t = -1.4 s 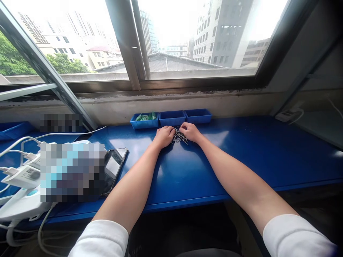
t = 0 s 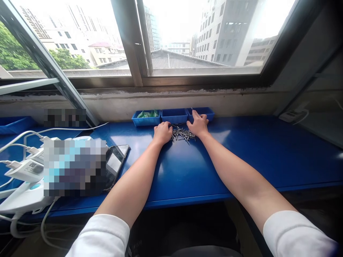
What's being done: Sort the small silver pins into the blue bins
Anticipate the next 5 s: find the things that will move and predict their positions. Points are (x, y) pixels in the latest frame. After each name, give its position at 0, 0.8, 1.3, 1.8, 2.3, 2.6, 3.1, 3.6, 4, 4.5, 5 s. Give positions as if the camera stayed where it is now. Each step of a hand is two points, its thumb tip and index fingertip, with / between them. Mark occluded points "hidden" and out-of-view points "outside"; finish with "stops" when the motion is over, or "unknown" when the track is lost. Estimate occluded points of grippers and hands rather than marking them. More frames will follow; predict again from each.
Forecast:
small silver pin: hidden hidden hidden (179, 126) (179, 124) (178, 124) (193, 113) hidden hidden hidden hidden
left hand: (171, 126)/(171, 124) (179, 132)/(176, 129) (179, 132)/(176, 131) (177, 129)/(177, 125) (174, 126)/(177, 127) (175, 126)/(177, 127) (175, 128)/(174, 128) (176, 130)/(176, 130) (176, 130)/(176, 131) (176, 131)/(178, 131) (175, 131)/(179, 131)
right hand: (188, 121)/(193, 110) (179, 130)/(181, 128) (180, 130)/(180, 131) (182, 124)/(183, 129) (181, 120)/(182, 128) (183, 119)/(181, 124) (193, 116)/(195, 111) (190, 124)/(195, 112) (181, 129)/(180, 128) (178, 130)/(179, 131) (179, 131)/(179, 131)

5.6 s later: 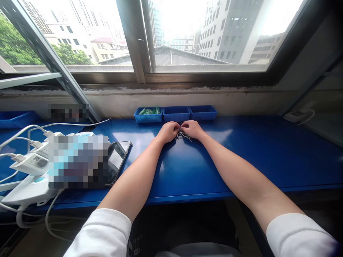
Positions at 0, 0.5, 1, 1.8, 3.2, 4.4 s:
small silver pin: hidden hidden (179, 124) (187, 112) hidden hidden
left hand: (178, 129)/(181, 129) (177, 128)/(179, 130) (177, 124)/(178, 125) (175, 122)/(174, 120) (184, 129)/(181, 129) (178, 124)/(179, 125)
right hand: (183, 128)/(180, 129) (182, 126)/(180, 127) (182, 124)/(181, 126) (189, 117)/(188, 113) (182, 129)/(181, 126) (183, 121)/(180, 120)

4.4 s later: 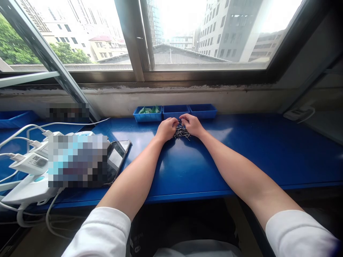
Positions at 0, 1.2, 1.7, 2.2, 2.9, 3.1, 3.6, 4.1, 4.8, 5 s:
small silver pin: (180, 120) (183, 114) (203, 106) hidden hidden hidden hidden hidden hidden hidden
left hand: (177, 123)/(179, 124) (177, 120)/(176, 123) (178, 123)/(176, 124) (180, 124)/(176, 125) (187, 137)/(183, 126) (186, 136)/(182, 126) (187, 138)/(182, 124) (188, 136)/(182, 125) (187, 133)/(184, 128) (187, 133)/(184, 128)
right hand: (183, 120)/(179, 119) (187, 116)/(186, 114) (197, 116)/(202, 105) (194, 120)/(199, 109) (182, 124)/(183, 127) (183, 116)/(182, 123) (194, 107)/(187, 115) (186, 111)/(181, 116) (184, 126)/(183, 127) (184, 126)/(183, 124)

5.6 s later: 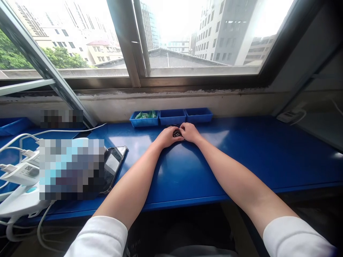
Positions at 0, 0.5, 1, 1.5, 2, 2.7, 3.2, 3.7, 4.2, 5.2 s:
pile of small silver pins: (177, 133) (179, 136) (179, 136) (179, 136) (179, 136) (177, 135) (176, 137) (179, 139) stops
small silver pin: hidden hidden (176, 126) (185, 113) hidden hidden hidden hidden hidden hidden
small silver pin: hidden hidden hidden hidden hidden hidden hidden (180, 126) (178, 127) (184, 113)
left hand: (182, 138)/(181, 131) (177, 129)/(179, 128) (174, 127)/(176, 128) (173, 126)/(171, 122) (174, 128)/(171, 128) (183, 143)/(179, 131) (183, 142)/(179, 134) (183, 134)/(180, 126) (175, 128)/(177, 128) (177, 131)/(174, 131)
right hand: (181, 129)/(180, 132) (180, 123)/(181, 130) (177, 126)/(177, 127) (188, 119)/(186, 114) (193, 123)/(197, 113) (178, 130)/(178, 131) (179, 131)/(179, 133) (182, 122)/(182, 128) (179, 122)/(180, 129) (181, 126)/(184, 114)

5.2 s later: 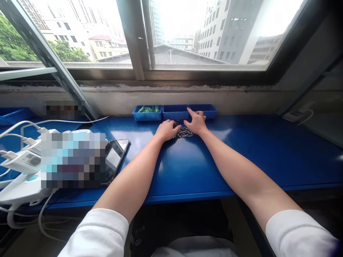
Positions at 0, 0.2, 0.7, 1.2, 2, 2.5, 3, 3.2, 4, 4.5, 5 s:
small silver pin: hidden hidden hidden hidden hidden hidden (180, 120) (179, 121) (188, 108) hidden hidden
right hand: (185, 121)/(188, 109) (185, 122)/(186, 110) (184, 121)/(185, 111) (181, 126)/(181, 129) (181, 127)/(182, 129) (183, 120)/(183, 124) (181, 117)/(180, 121) (183, 114)/(180, 121) (181, 122)/(184, 112) (182, 120)/(187, 110) (183, 120)/(187, 112)

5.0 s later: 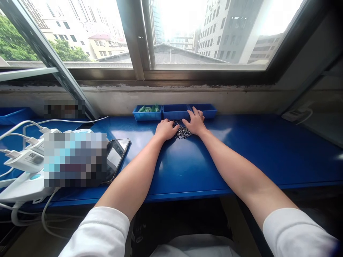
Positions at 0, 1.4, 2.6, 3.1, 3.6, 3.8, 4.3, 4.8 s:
small silver pin: hidden hidden (181, 120) (180, 119) (181, 119) (186, 111) (190, 107) hidden
left hand: (179, 125)/(175, 126) (186, 136)/(182, 125) (182, 124)/(183, 121) (175, 120)/(178, 122) (179, 120)/(178, 121) (181, 123)/(177, 120) (183, 126)/(178, 123) (184, 127)/(178, 123)
right hand: (183, 120)/(187, 111) (182, 125)/(183, 121) (180, 116)/(185, 127) (181, 119)/(182, 119) (188, 118)/(184, 118) (191, 116)/(188, 112) (189, 119)/(189, 110) (191, 120)/(196, 109)

